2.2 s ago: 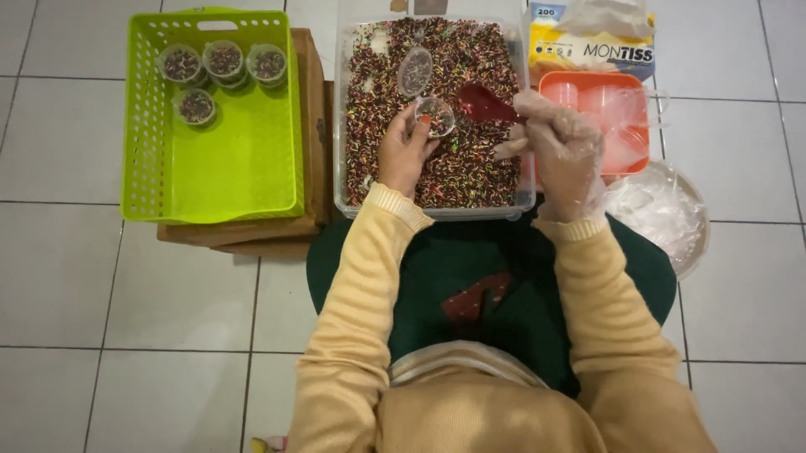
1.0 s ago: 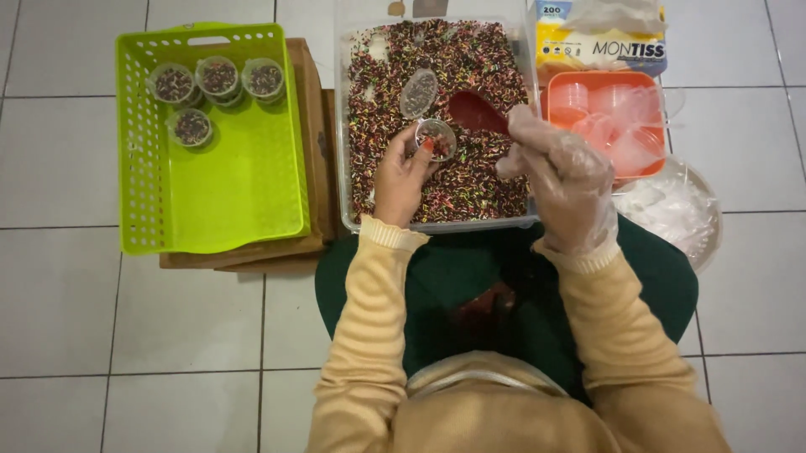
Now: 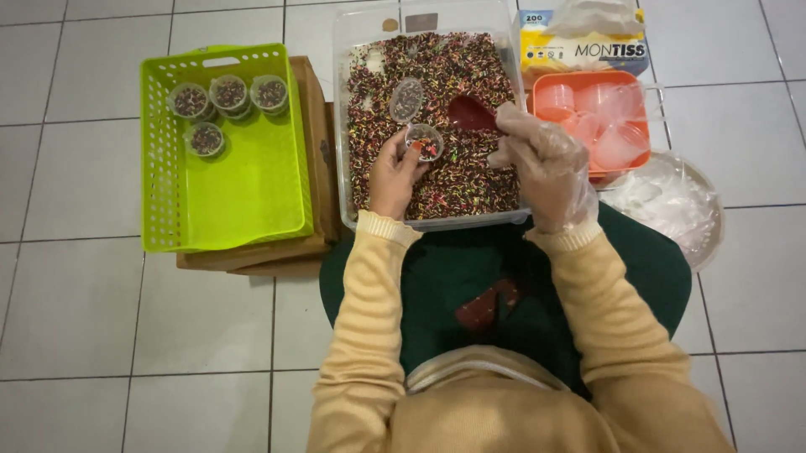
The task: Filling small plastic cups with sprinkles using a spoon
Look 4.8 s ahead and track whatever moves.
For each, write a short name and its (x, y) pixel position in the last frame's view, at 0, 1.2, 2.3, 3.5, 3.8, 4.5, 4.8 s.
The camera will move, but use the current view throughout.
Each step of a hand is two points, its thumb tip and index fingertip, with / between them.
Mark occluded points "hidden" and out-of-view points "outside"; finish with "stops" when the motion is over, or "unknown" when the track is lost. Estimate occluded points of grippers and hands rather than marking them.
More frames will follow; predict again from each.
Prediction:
small clear plastic cup with hinged lid: (423, 141) (413, 139) (399, 162) (425, 128) stops
dark red plastic spoon: (477, 116) (483, 130) (485, 135) (488, 125) (492, 114) (475, 104) (470, 104)
left hand: (415, 147)/(407, 131) (405, 145)/(398, 128) (387, 167)/(380, 149) (415, 133)/(407, 117) (417, 138)/(411, 123) (438, 157)/(413, 124) (433, 156)/(409, 122)
right hand: (509, 131)/(496, 124) (518, 156)/(524, 137) (463, 229)/(465, 231) (510, 149)/(510, 140) (512, 127)/(507, 115) (514, 118)/(499, 103) (503, 123)/(494, 110)

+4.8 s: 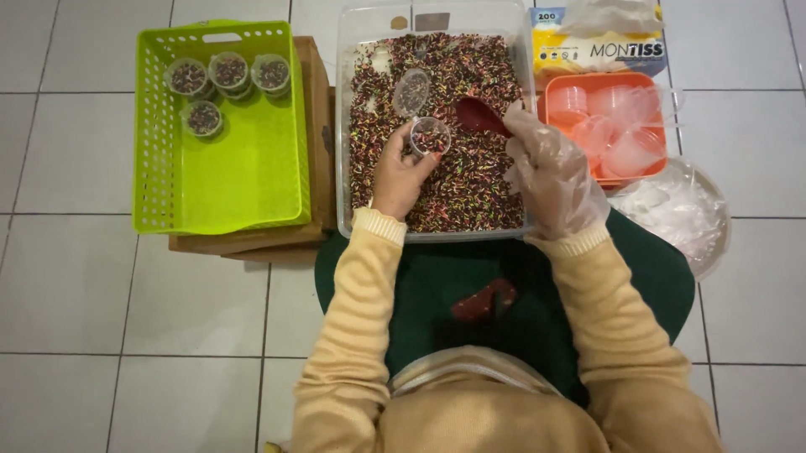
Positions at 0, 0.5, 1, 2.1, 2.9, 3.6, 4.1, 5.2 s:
dark red plastic spoon: (484, 117) (488, 128) (481, 123) (478, 116) (486, 126) (482, 138) (474, 127) (482, 125)

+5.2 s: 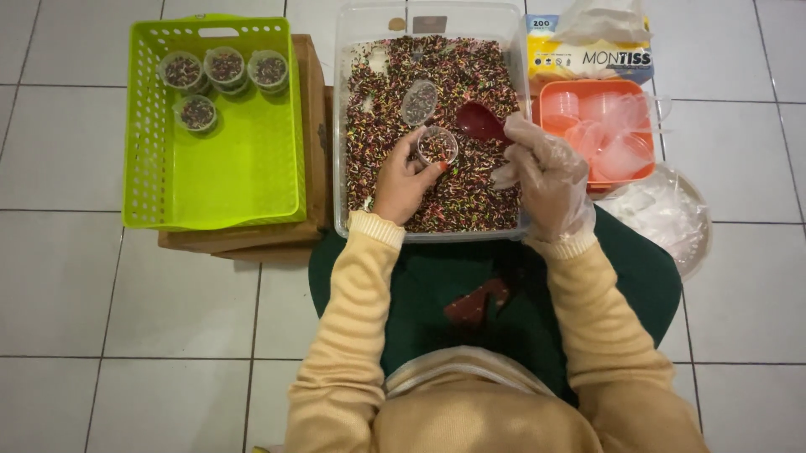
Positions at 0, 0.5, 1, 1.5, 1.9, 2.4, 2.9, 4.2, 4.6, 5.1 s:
right hand: (509, 140)/(502, 129) (519, 146)/(508, 133) (511, 143)/(501, 129) (514, 142)/(505, 128) (515, 141)/(505, 127) (522, 144)/(512, 129) (521, 143)/(511, 129) (517, 149)/(508, 137) (526, 143)/(514, 130) (509, 149)/(501, 138)

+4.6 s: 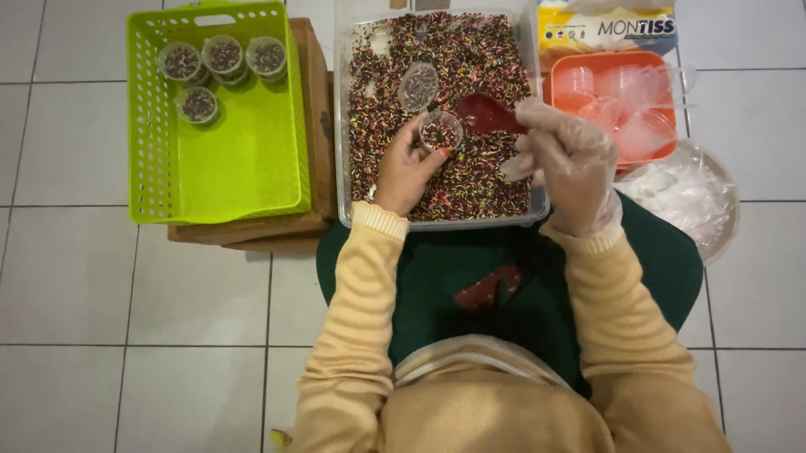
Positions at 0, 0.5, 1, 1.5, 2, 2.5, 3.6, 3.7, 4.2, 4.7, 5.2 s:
dark red plastic spoon: (489, 116) (489, 119) (477, 116) (487, 120) (472, 114) (486, 123) (479, 110) (492, 111) stops
right hand: (531, 127)/(518, 113) (514, 134)/(506, 122) (527, 128)/(512, 117) (520, 131)/(508, 120) (521, 127)/(512, 115) (524, 123)/(511, 115) (521, 132)/(510, 122) (531, 127)/(517, 118) (542, 122)/(531, 108) (532, 128)/(522, 116) (535, 127)/(524, 113)

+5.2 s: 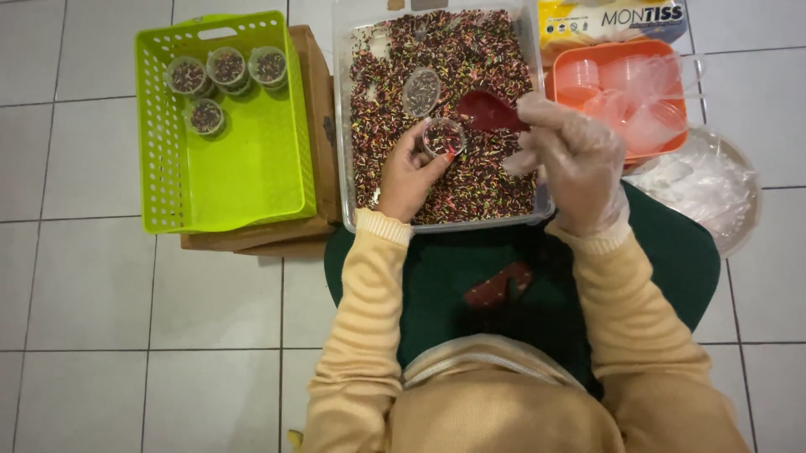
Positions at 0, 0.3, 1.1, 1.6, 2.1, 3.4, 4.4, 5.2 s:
dark red plastic spoon: (491, 113) (489, 108) (471, 115) (486, 124) (477, 108) (481, 121) (480, 128) (461, 125)
right hand: (531, 127)/(519, 113) (525, 125)/(515, 112) (525, 131)/(513, 122) (521, 129)/(507, 120) (520, 126)/(509, 115) (512, 127)/(501, 117) (515, 132)/(504, 123) (501, 139)/(491, 134)

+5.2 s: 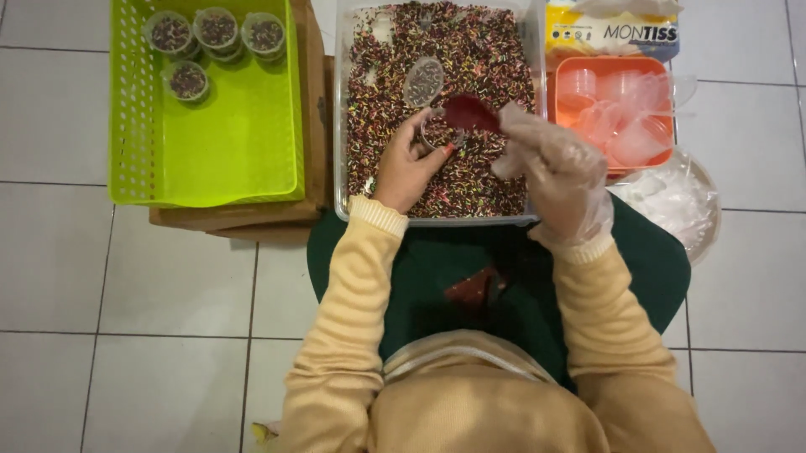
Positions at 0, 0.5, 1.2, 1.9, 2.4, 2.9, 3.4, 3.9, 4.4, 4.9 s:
dark red plastic spoon: (476, 115) (494, 122) (498, 108) (483, 106) (494, 118) (476, 117) (479, 112) (496, 118) (487, 106) (501, 116)
right hand: (515, 133)/(506, 127) (534, 128)/(522, 119) (528, 126)/(520, 115) (531, 129)/(519, 118) (533, 125)/(523, 112) (521, 135)/(517, 122) (523, 133)/(513, 120) (536, 122)/(519, 112) (528, 127)/(522, 117) (534, 124)/(526, 112)

